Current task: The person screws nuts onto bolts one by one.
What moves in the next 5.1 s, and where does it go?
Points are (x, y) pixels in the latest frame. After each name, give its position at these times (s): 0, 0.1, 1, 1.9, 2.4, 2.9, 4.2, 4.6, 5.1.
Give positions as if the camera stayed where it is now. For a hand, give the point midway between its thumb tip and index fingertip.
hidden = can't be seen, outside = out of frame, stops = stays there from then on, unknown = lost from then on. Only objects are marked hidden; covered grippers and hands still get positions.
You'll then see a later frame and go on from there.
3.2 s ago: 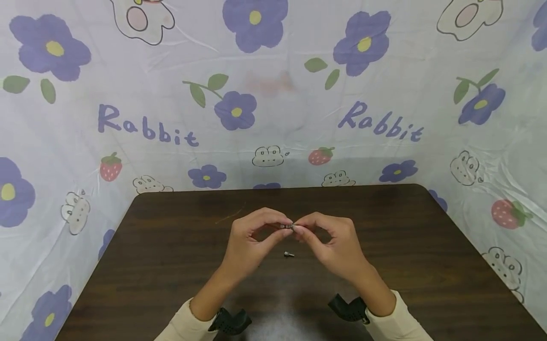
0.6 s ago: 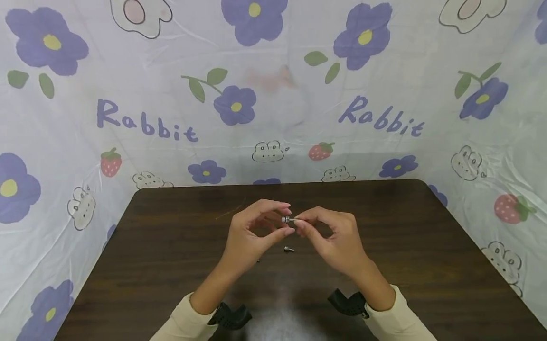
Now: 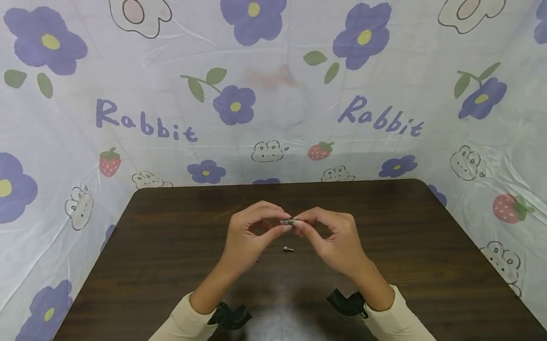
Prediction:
long silver bolt: (289, 222) (288, 222) (290, 220) (290, 220) (288, 221) (290, 218) (281, 221) (275, 232) (271, 239)
silver hex nut: (286, 222) (286, 222) (286, 220) (286, 220) (285, 220) (285, 218) (278, 221) (272, 232) (269, 239)
left hand: (292, 218) (291, 217) (290, 217) (290, 215) (286, 213) (290, 214) (282, 216) (277, 225) (274, 233)
right hand: (297, 220) (296, 220) (297, 219) (297, 220) (296, 219) (298, 217) (288, 220) (282, 228) (279, 234)

